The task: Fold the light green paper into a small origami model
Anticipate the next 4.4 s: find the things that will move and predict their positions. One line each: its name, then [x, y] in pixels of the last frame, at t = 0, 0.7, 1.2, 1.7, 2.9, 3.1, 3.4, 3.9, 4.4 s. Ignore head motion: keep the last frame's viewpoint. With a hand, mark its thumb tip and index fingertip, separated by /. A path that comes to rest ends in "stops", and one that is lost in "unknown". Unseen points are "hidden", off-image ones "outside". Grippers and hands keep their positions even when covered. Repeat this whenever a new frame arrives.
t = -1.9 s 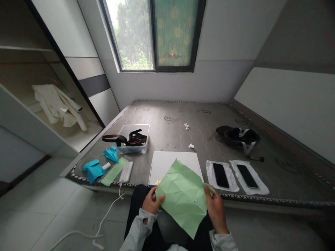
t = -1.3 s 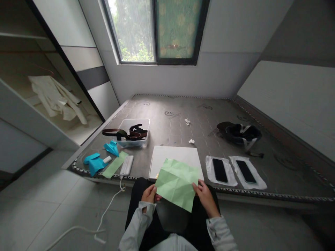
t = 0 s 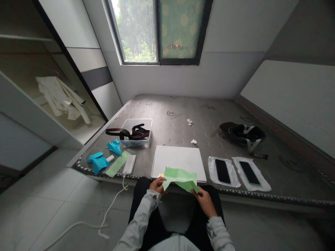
light green origami paper: [180, 179] [180, 177] [180, 179] [186, 183] [188, 180] [189, 180] [187, 177] [187, 178] [176, 188]
left hand: [169, 182]/[166, 180] [166, 178]/[161, 178] [174, 184]/[170, 179] [177, 194]/[174, 184] [174, 187]/[169, 191] [174, 186]/[167, 192] [172, 184]/[165, 190] [174, 187]/[173, 191] [174, 185]/[176, 184]
right hand: [191, 190]/[189, 188] [196, 183]/[196, 177] [194, 189]/[191, 176] [187, 184]/[188, 177] [189, 186]/[187, 183] [188, 186]/[186, 184] [194, 185]/[188, 184] [188, 185]/[185, 184] [184, 195]/[180, 183]

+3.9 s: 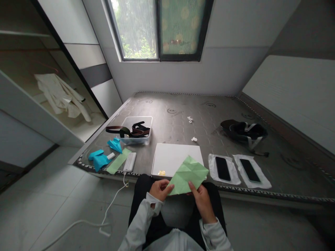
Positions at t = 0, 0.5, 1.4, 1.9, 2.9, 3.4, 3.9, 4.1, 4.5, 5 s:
light green origami paper: [187, 176] [176, 185] [182, 186] [183, 184] [177, 185] [182, 187] [179, 186] [178, 185] [179, 185] [181, 190]
left hand: [174, 184]/[173, 188] [174, 182]/[176, 181] [178, 198]/[180, 198] [175, 183]/[172, 184] [176, 181]/[174, 184] [180, 180]/[178, 180] [180, 181]/[177, 179] [180, 181]/[178, 179] [180, 181]/[179, 181] [179, 184]/[180, 186]
right hand: [188, 182]/[185, 181] [184, 192]/[180, 181] [186, 186]/[183, 183] [188, 184]/[182, 185] [185, 187]/[185, 178] [179, 190]/[178, 180] [177, 192]/[178, 178] [177, 191]/[178, 177] [179, 189]/[178, 178] [183, 186]/[180, 178]

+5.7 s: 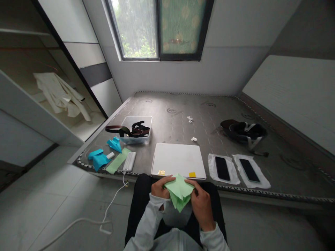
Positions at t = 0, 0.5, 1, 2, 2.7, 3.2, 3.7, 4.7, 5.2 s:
light green origami paper: [180, 191] [183, 197] [184, 200] [182, 194] [190, 206] [181, 191] [183, 195] [192, 208] [182, 196]
left hand: [169, 185]/[174, 178] [178, 191]/[180, 191] [173, 183]/[178, 180] [172, 179]/[176, 181] [182, 191]/[184, 194] [173, 180]/[171, 177] [178, 210]/[180, 184] [184, 196]/[182, 188] [174, 182]/[178, 188]
right hand: [192, 189]/[184, 181] [193, 185]/[187, 177] [188, 186]/[185, 183] [190, 186]/[187, 185] [182, 192]/[180, 182] [191, 187]/[193, 172] [189, 199]/[185, 186] [183, 196]/[180, 190] [189, 184]/[191, 182]

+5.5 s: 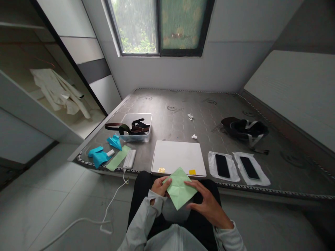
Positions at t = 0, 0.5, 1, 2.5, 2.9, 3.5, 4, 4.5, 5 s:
light green origami paper: [180, 188] [180, 187] [181, 188] [185, 184] [185, 188] [180, 183] [180, 182] [179, 183] [181, 186]
left hand: [172, 178]/[175, 179] [177, 183]/[179, 182] [175, 182]/[176, 177] [180, 182]/[178, 179] [185, 189]/[183, 185] [179, 181]/[179, 178] [180, 182]/[180, 176] [182, 184]/[181, 177] [179, 185]/[180, 174]
right hand: [187, 205]/[185, 183] [191, 181]/[194, 180] [188, 184]/[188, 173] [186, 186]/[192, 173] [187, 184]/[188, 189] [182, 190]/[180, 177] [179, 190]/[181, 173] [183, 189]/[181, 172] [186, 189]/[181, 177]

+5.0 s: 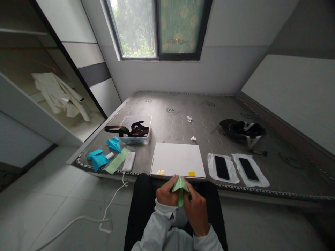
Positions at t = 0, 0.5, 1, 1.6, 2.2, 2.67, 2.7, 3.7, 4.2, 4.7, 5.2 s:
light green origami paper: [181, 188] [181, 191] [181, 193] [183, 193] [183, 193] [184, 192] [184, 192] [179, 191] [184, 196] [181, 190] [184, 184]
left hand: [178, 186]/[179, 176] [179, 188]/[181, 183] [178, 189]/[181, 185] [177, 192]/[182, 180] [179, 193]/[183, 181] [183, 210]/[184, 182] [183, 209]/[184, 182] [175, 181]/[174, 178] [177, 181]/[183, 189] [177, 181]/[178, 181] [182, 185]/[182, 183]
right hand: [185, 190]/[180, 179] [189, 194]/[182, 180] [189, 198]/[182, 183] [192, 189]/[186, 185] [188, 195]/[183, 188] [185, 200]/[183, 187] [185, 199]/[183, 187] [192, 186]/[184, 182] [187, 186]/[187, 186] [185, 207]/[183, 184] [191, 182]/[191, 179]

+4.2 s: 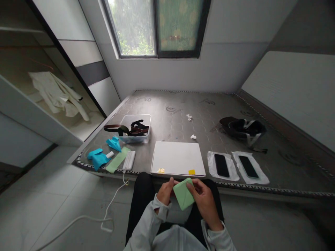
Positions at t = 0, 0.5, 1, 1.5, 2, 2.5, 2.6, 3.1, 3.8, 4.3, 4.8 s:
light green origami paper: [184, 194] [181, 188] [184, 182] [185, 183] [185, 188] [186, 190] [185, 190] [183, 189] [183, 186] [182, 189] [182, 180]
left hand: [177, 179]/[183, 187] [177, 179]/[178, 179] [182, 183]/[182, 181] [182, 185]/[183, 179] [186, 191]/[185, 180] [183, 188]/[184, 180] [183, 186]/[183, 180] [180, 190]/[183, 180] [179, 186]/[182, 188] [180, 183]/[181, 183] [166, 175]/[164, 178]
right hand: [187, 184]/[187, 184] [185, 204]/[183, 182] [191, 181]/[191, 177] [189, 180]/[189, 173] [185, 183]/[182, 176] [184, 191]/[181, 178] [184, 191]/[181, 178] [186, 189]/[179, 177] [186, 184]/[186, 175] [184, 185]/[182, 183] [197, 179]/[197, 180]

